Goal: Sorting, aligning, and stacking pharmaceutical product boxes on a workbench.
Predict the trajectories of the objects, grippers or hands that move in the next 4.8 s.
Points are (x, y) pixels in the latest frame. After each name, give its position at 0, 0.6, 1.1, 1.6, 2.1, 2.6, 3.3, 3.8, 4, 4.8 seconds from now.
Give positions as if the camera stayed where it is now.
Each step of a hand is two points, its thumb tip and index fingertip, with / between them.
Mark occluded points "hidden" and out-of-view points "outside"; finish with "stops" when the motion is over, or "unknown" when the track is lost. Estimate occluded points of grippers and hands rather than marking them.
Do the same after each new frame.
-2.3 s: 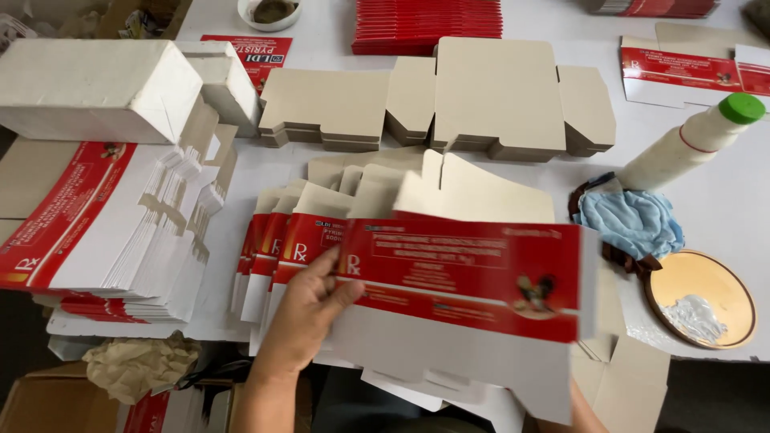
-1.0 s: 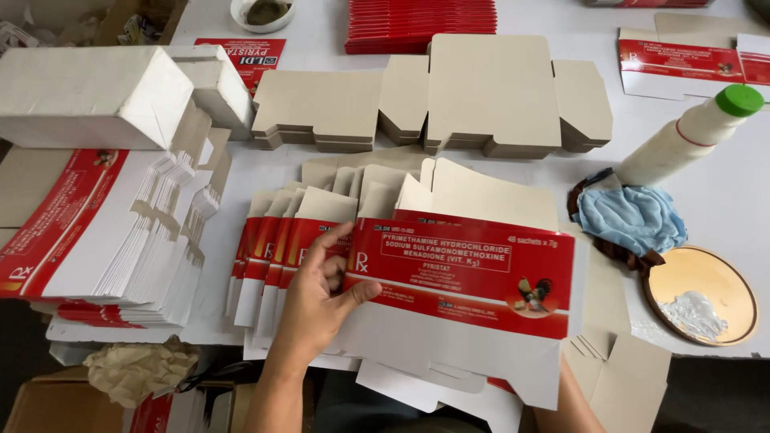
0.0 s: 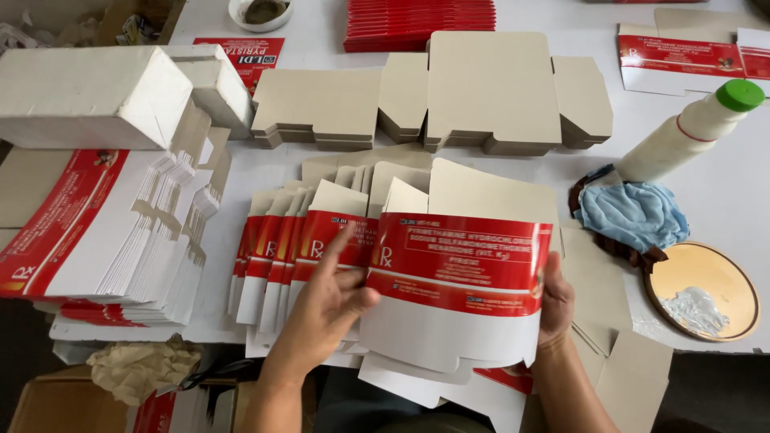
stack of red and white flat carton blanks: (433, 283) (440, 285) (418, 272) (422, 288) (417, 291) (416, 284) (409, 276) (413, 267) (411, 268) (396, 263)
left hand: (371, 288)/(345, 221) (375, 300)/(358, 232) (331, 282)/(297, 223) (366, 287)/(339, 235) (344, 288)/(299, 223) (355, 279)/(338, 242) (384, 301)/(379, 251) (394, 292)/(376, 237) (402, 287)/(381, 229) (322, 259)/(304, 211)
right hand: (561, 257)/(521, 245) (553, 263)/(510, 252) (551, 263)/(513, 254) (514, 267)/(488, 265) (515, 262)/(472, 254) (477, 266)/(469, 247) (557, 317)/(571, 282) (624, 344)/(666, 308) (616, 336)/(659, 299) (612, 321)/(640, 286)

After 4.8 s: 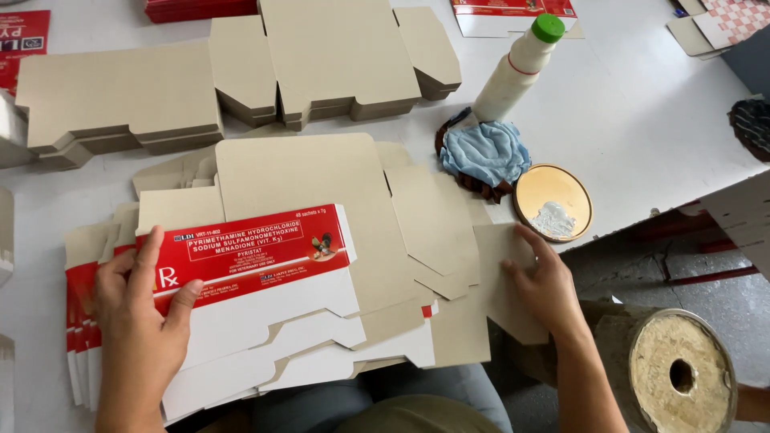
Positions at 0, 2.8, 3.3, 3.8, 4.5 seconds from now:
stack of red and white flat carton blanks: (295, 267) (272, 300) (314, 193) (336, 210) (360, 265)
right hand: (506, 264)/(521, 227) (395, 201)/(409, 161) (519, 160)/(525, 132) (497, 212)/(501, 128) (489, 185)/(479, 138)

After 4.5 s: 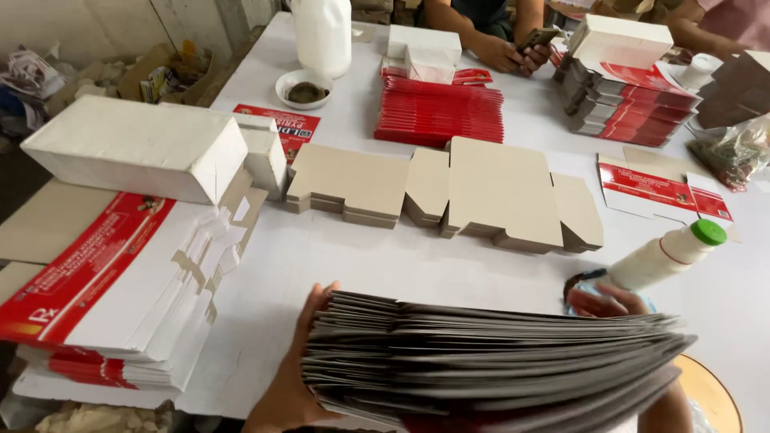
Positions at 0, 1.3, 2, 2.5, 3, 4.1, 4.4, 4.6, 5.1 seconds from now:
stack of red and white flat carton blanks: (481, 358) (437, 344) (442, 343) (464, 327) (463, 320) (472, 322) (471, 340) (442, 333) (452, 342)
left hand: (365, 400)/(326, 295) (345, 408)/(274, 299) (352, 403)/(285, 300) (356, 354)/(312, 279) (349, 378)/(316, 276) (420, 372)/(391, 224) (416, 350)/(398, 250) (396, 356)/(367, 252) (395, 355)/(369, 271)
right hand: (613, 333)/(605, 288) (624, 296)/(587, 266) (605, 279)/(583, 278) (574, 329)/(611, 311) (568, 327)/(614, 278) (538, 357)/(594, 305) (532, 347)/(584, 310) (523, 336)/(569, 304) (517, 354)/(590, 269)

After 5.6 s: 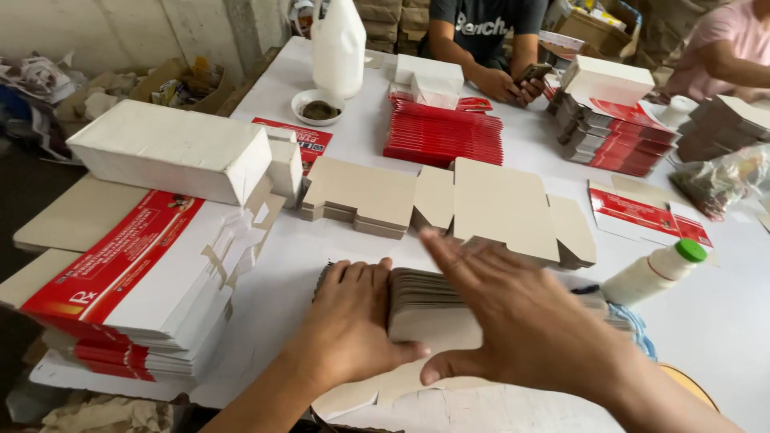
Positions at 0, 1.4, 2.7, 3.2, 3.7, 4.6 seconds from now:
stack of red and white flat carton blanks: (439, 331) (448, 327) (455, 339) (468, 336) (499, 338) (505, 327)
left hand: (424, 353)/(380, 254) (365, 357)/(342, 260) (339, 367)/(338, 334) (369, 376)/(350, 310) (383, 397)/(339, 299) (401, 394)/(340, 297)
right hand: (423, 378)/(435, 219) (450, 318)/(455, 274) (659, 380)/(612, 346) (605, 385)/(599, 353) (609, 391)/(620, 355) (582, 369)/(608, 337)

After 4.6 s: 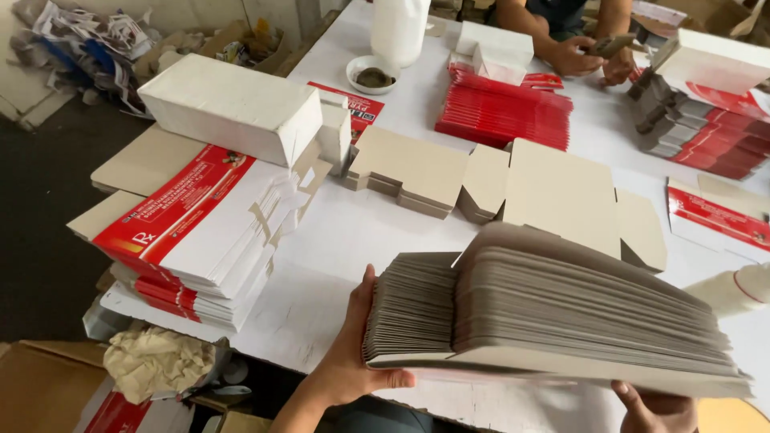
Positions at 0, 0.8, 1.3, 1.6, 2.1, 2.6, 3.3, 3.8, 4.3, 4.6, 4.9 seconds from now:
stack of red and white flat carton blanks: (535, 322) (534, 328) (538, 325) (533, 329) (524, 318) (528, 318) (491, 355) (498, 342) (512, 335) stops
left hand: (416, 372)/(366, 268) (410, 367)/(375, 258) (381, 329)/(391, 273) (367, 320)/(388, 278) (408, 348)/(375, 250) (408, 359)/(372, 258) (388, 357)/(363, 277) (393, 352)/(354, 254) (393, 342)/(371, 277) (401, 356)/(373, 271) (394, 358)/(366, 266)
right hand: (616, 380)/(653, 352) (624, 381)/(664, 339) (627, 375)/(665, 350) (625, 385)/(658, 365) (617, 386)/(656, 359) (610, 397)/(661, 366) (624, 403)/(651, 365) (626, 393)/(657, 329) (603, 396)/(629, 362) (692, 429)/(669, 361) outside/(668, 357)

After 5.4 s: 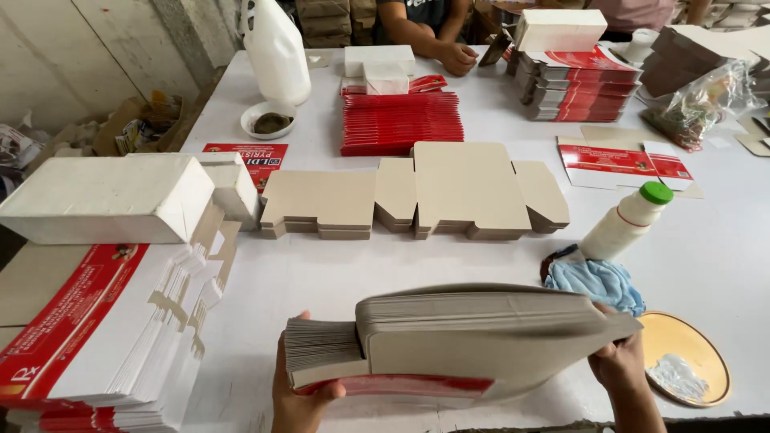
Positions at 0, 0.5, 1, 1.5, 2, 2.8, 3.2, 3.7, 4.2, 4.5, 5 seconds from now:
left hand: (339, 388)/(300, 322) (337, 396)/(311, 325) (308, 388)/(298, 327) (295, 386)/(296, 329) stops
right hand: (608, 338)/(588, 317) (598, 368)/(583, 341) (582, 365)/(573, 331) (575, 360)/(570, 341) stops

